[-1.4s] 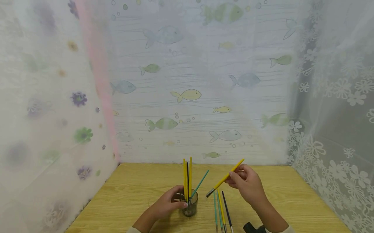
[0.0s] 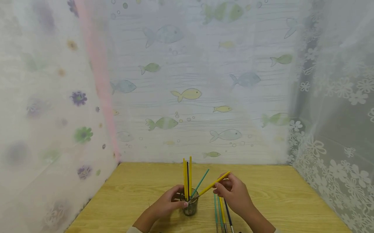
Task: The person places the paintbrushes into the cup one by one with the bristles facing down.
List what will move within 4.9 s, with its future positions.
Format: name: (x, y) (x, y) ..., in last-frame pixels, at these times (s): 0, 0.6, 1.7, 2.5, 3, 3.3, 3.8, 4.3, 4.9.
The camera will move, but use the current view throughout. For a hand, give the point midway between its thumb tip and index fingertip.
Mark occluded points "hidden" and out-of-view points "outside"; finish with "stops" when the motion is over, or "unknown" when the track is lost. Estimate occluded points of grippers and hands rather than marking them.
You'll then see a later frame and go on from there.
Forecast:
right hand: (214, 181) (211, 185) (207, 188) (220, 179) (226, 186) (229, 194) (226, 205) (223, 209) (224, 208)

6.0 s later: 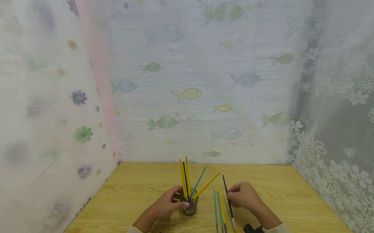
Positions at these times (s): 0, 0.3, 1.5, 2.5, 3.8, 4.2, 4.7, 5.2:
black paintbrush: (229, 203) (228, 197) (219, 180) (211, 186) (207, 192) (207, 193) (199, 184) (199, 184)
small dark glass cup: (189, 203) (189, 203) (190, 203) (193, 205) (196, 208) (196, 208) (194, 205) (191, 203)
left hand: (187, 196) (187, 195) (187, 194) (189, 198) (193, 200) (193, 200) (190, 198) (187, 196)
right hand: (226, 195) (225, 191) (220, 175) (212, 183) (207, 188) (209, 185) (213, 184) (221, 184)

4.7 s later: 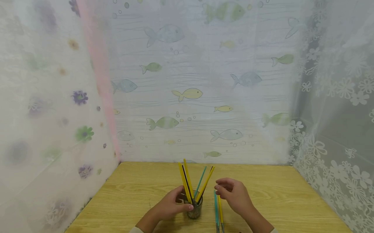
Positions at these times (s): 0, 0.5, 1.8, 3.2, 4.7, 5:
thin yellow paintbrush: (221, 211) (221, 211) (221, 211) (229, 210) (221, 195) (219, 188)
right hand: (213, 184) (222, 184) (223, 201) (227, 207) (220, 187) (221, 180)

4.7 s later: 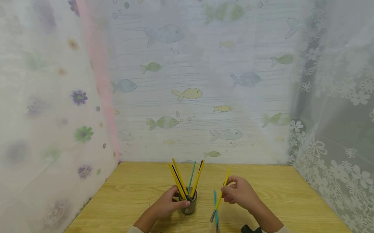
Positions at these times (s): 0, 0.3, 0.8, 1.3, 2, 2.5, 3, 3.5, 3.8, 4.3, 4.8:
thin yellow paintbrush: (221, 195) (220, 188) (219, 181) (216, 181) (207, 192) stops
right hand: (220, 187) (221, 180) (218, 177) (216, 178) (207, 190) (204, 193) (206, 193) (207, 198) (212, 199) (216, 202) (216, 203)

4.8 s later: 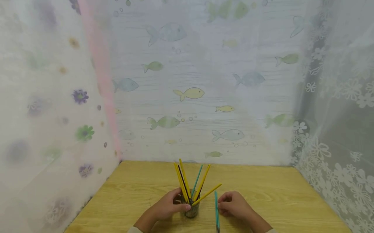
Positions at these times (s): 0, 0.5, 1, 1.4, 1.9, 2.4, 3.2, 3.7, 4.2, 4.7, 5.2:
teal paintbrush: (217, 212) (218, 212) (219, 213) (220, 214) (222, 213) (222, 210) (222, 196) (223, 187) (220, 185) (219, 185) (214, 184)
right hand: (216, 204) (215, 205) (216, 207) (216, 209) (218, 208) (220, 200) (223, 185) (224, 179) (223, 177) (221, 177) (216, 179)

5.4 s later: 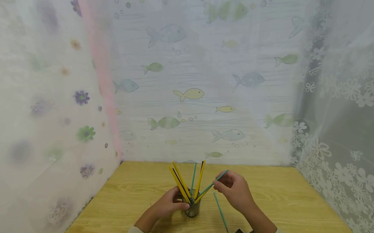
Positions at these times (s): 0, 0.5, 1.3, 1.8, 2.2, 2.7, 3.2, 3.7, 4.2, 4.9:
teal paintbrush: (210, 186) (208, 189) (205, 193) (205, 194) (205, 193) (206, 193) (200, 186) stops
right hand: (213, 181) (210, 183) (207, 188) (207, 188) (207, 190) (216, 189) (222, 201) (216, 210) (215, 209) (213, 208)

